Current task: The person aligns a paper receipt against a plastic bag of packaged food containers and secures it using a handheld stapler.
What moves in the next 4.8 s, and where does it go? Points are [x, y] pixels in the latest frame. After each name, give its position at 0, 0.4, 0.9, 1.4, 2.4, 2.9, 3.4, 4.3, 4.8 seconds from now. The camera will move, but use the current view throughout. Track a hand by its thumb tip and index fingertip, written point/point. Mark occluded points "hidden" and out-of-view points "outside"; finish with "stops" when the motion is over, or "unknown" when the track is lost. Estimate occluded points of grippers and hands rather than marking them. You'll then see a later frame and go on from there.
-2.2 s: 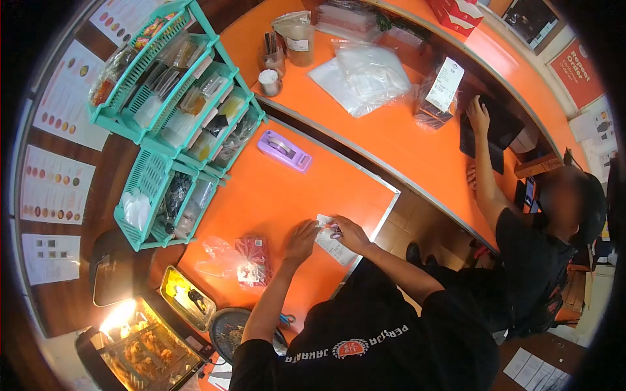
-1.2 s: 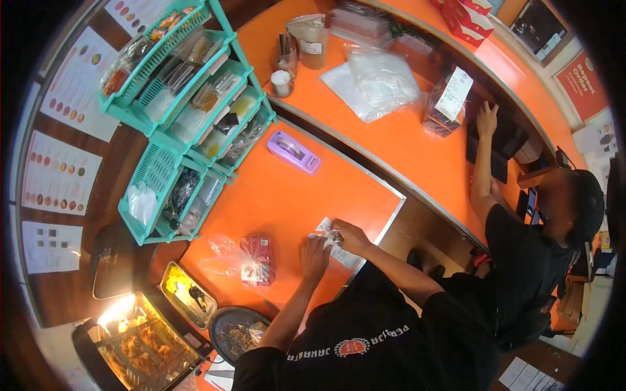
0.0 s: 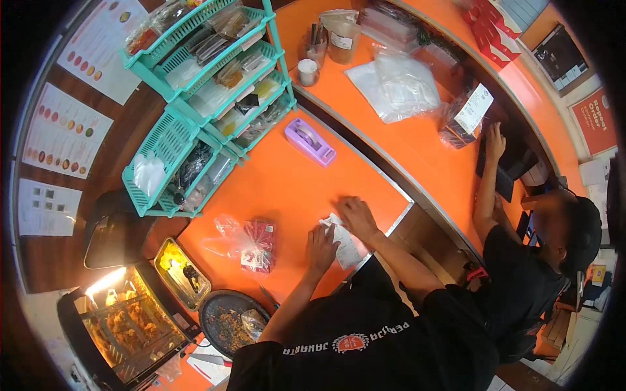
right hand: [342, 213]/[340, 204] [336, 224]/[333, 216] [339, 222]/[335, 216] [338, 222]/[335, 218] [335, 224]/[330, 220] [335, 222]/[333, 221] [332, 223]/[329, 218] stops

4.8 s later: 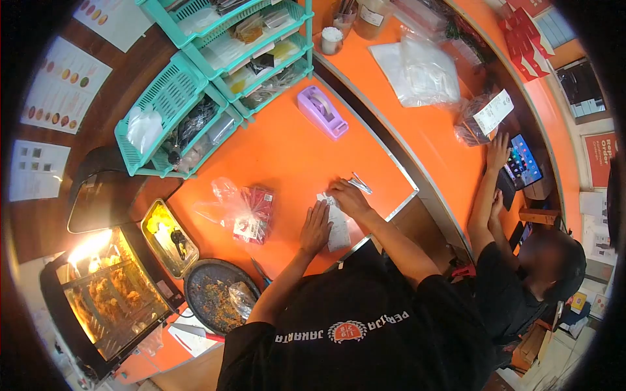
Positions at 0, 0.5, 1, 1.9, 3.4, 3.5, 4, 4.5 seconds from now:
right hand: [337, 197]/[329, 194] [333, 198]/[326, 194] [332, 196]/[328, 193] [332, 113]/[337, 122] [337, 185]/[344, 187] [334, 200]/[342, 204] [329, 202]/[335, 205] [332, 203]/[345, 202]

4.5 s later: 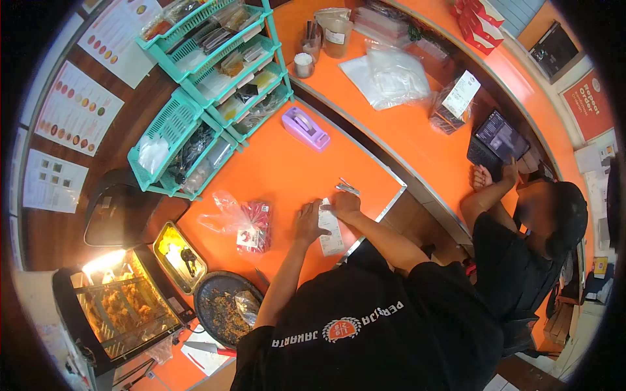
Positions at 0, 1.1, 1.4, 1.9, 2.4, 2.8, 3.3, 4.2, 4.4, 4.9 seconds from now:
white paper receipt: [331, 229] [310, 223] [263, 233] [235, 223] [233, 225] [232, 228] [225, 230] stops
small metal stapler: [347, 187] [347, 187] [347, 187] [347, 187] [340, 192] [246, 204] [242, 204] [238, 209] stops
left hand: [330, 235]/[321, 201] [276, 217]/[253, 212] [229, 207]/[224, 206] [236, 211]/[231, 205] [232, 214]/[232, 211] [230, 217]/[231, 213] [225, 217]/[227, 217] [225, 217]/[229, 211] [220, 215]/[227, 209] [219, 216]/[229, 215]
right hand: [324, 208]/[336, 206] [311, 213]/[310, 209] [271, 223]/[265, 219] [241, 213]/[244, 202] [336, 199]/[335, 185] [242, 216]/[239, 204] [233, 217]/[231, 205] [231, 226]/[224, 215] [231, 230]/[224, 216] [227, 223]/[228, 213]

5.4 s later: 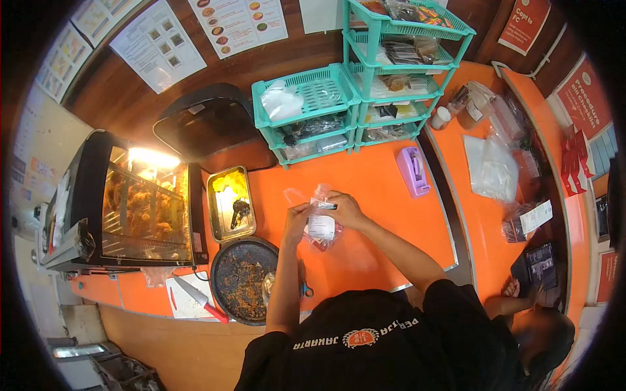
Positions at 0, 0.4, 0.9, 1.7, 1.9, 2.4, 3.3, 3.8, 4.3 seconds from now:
white paper receipt: [321, 221] [317, 216] [320, 216] [425, 239] [462, 217] [520, 214] stops
small metal stapler: [329, 206] [333, 206] [388, 220] [403, 227] stops
clear plastic bag with red food boxes: [323, 227] [323, 225] [328, 223] [414, 225] [454, 214] [494, 223] stops
left hand: [315, 206]/[319, 205] [310, 201]/[315, 201] [317, 202]/[321, 202] [437, 229]/[438, 221] [436, 244]/[440, 227] [388, 316]/[386, 310] [350, 352]/[346, 345] [324, 354]/[320, 350] [325, 326]/[318, 324]
right hand: [319, 214]/[323, 205] [323, 214]/[326, 201] [383, 224]/[388, 213] [408, 229]/[400, 218] [469, 230]/[464, 221] [406, 270]/[399, 275] [363, 378]/[358, 373] [358, 379]/[353, 379] [381, 345]/[379, 342]

